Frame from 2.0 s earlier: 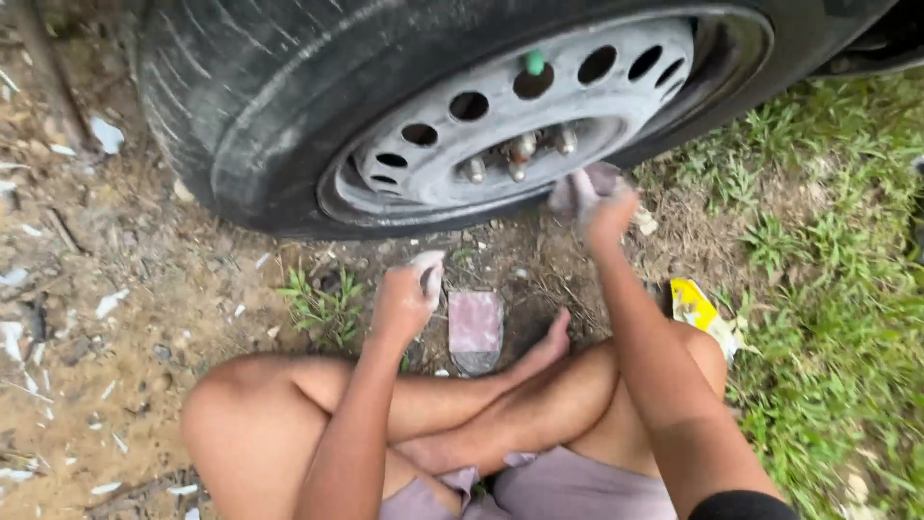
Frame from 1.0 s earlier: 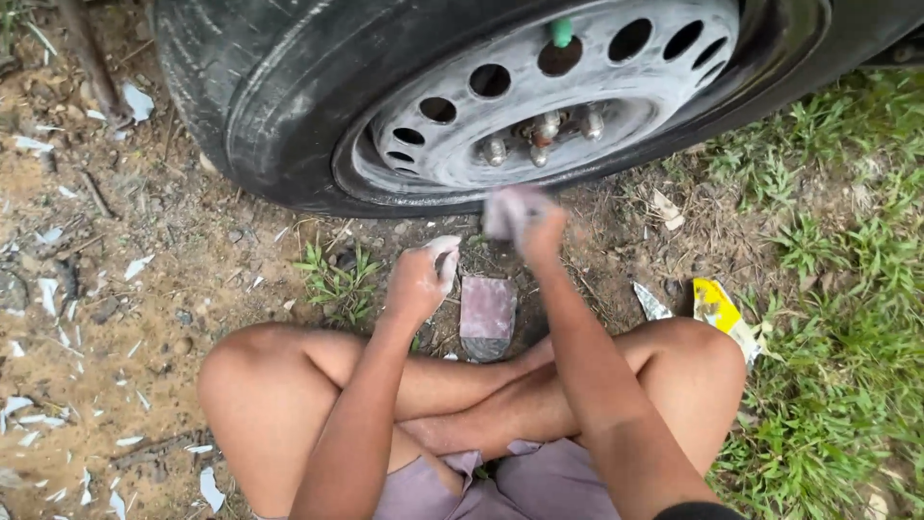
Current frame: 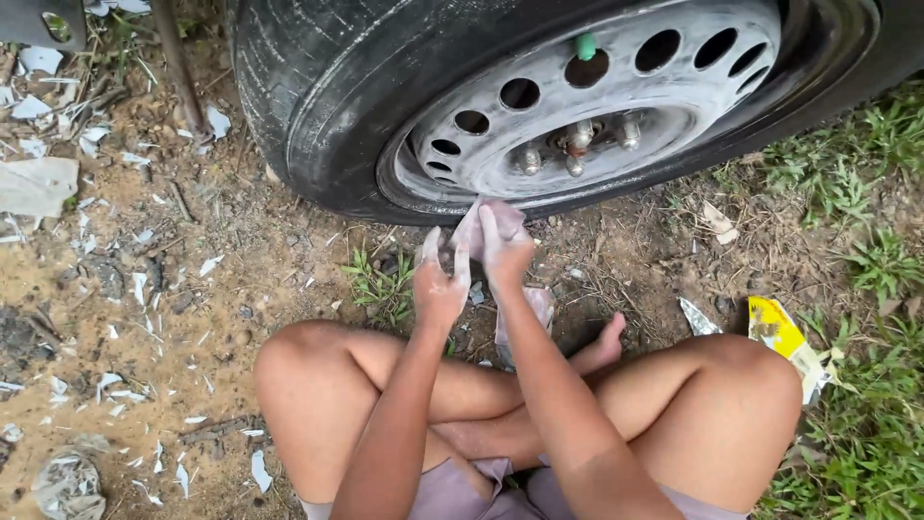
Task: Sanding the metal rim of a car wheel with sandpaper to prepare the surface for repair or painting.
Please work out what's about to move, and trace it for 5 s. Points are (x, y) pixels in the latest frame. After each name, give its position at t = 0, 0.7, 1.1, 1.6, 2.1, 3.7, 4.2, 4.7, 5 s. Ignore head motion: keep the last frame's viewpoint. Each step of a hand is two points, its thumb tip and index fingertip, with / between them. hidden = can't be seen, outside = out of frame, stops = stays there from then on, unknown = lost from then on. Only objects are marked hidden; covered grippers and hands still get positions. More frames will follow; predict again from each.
folded pinkish-grey sandpaper piece: (487, 228) (409, 227) (400, 208) (385, 191) (374, 211) hidden hidden (624, 100) (568, 107)
left hand: (460, 240)/(436, 229) (356, 260)/(375, 246) (359, 269)/(378, 253) (369, 287)/(383, 275) (368, 242)/(379, 235) (389, 246)/(396, 237) (386, 248)/(394, 236) (401, 246)/(407, 236) (397, 247)/(402, 237)
right hand: (497, 210)/(500, 212) (412, 199)/(410, 212) (408, 175)/(402, 194) (408, 152)/(379, 158) (391, 174)/(359, 213) unknown

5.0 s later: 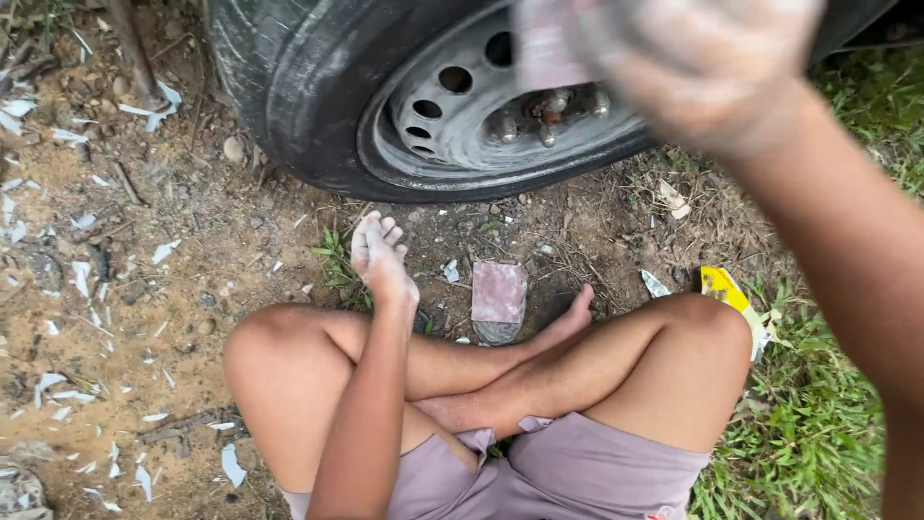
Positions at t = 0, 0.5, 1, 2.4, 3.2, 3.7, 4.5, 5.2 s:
folded pinkish-grey sandpaper piece: (556, 43) (560, 46) hidden (567, 32) (567, 29) (627, 16) (608, 14) (623, 112)
left hand: (373, 221)/(378, 211) (378, 219)/(381, 211) (386, 217)/(390, 209) outside/(559, 22) (577, 8)/(535, 54) outside/(607, 23) outside/(582, 24) (660, 133)/(641, 136)

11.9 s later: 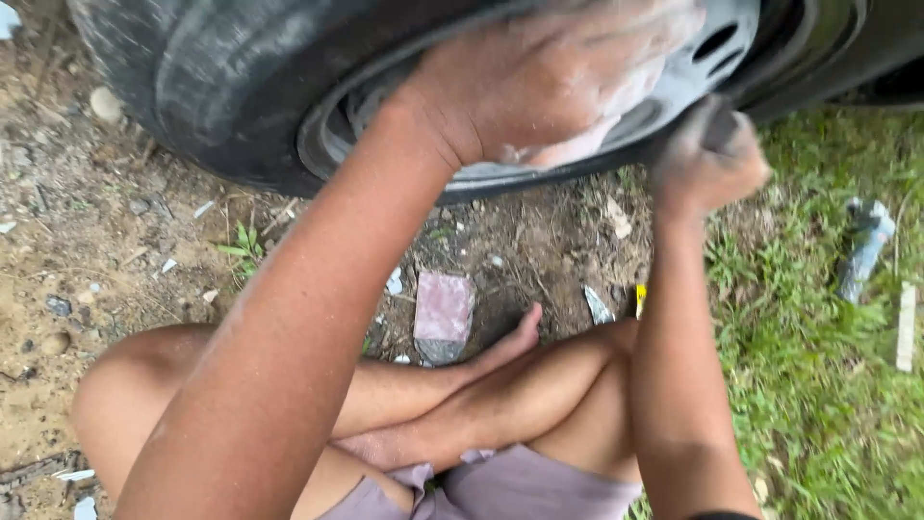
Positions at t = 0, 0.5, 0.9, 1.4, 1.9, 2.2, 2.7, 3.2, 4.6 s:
folded pinkish-grey sandpaper piece: (707, 130) (753, 124) (658, 156) (674, 146) (689, 140) (633, 160) (603, 182) (616, 179) (760, 91)
right hand: (731, 91)/(707, 121) (761, 86)/(737, 125) (685, 111)/(675, 142) (689, 114)/(673, 142) (688, 112)/(675, 150) (649, 129)/(646, 152) (611, 154)/(603, 188) (639, 161)/(627, 192) (770, 63)/(823, 125)

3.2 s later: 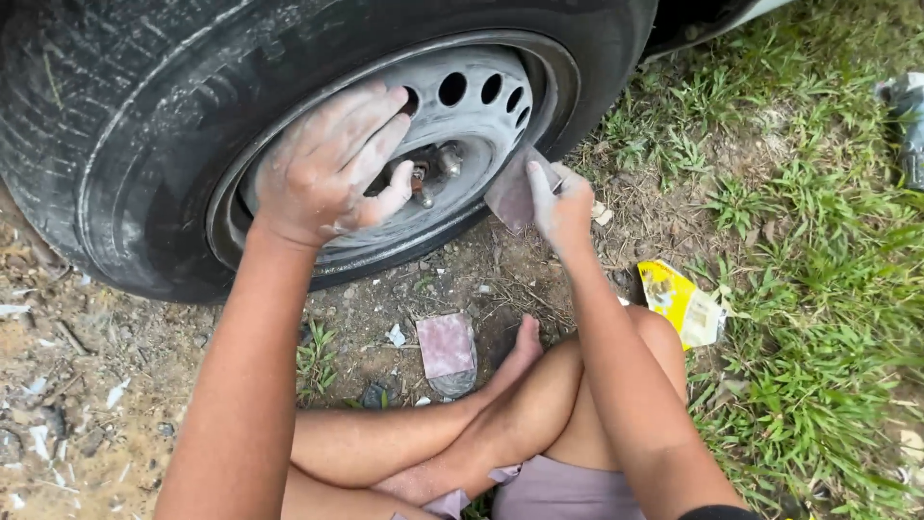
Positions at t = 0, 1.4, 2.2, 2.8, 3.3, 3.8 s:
folded pinkish-grey sandpaper piece: (518, 191) (569, 82) (566, 138) (565, 97) (570, 87) (581, 163)
right hand: (531, 168)/(532, 198) (564, 60)/(632, 84) (578, 120)/(595, 112) (555, 57)/(606, 93) (578, 60)/(630, 104) (617, 143)/(618, 141)

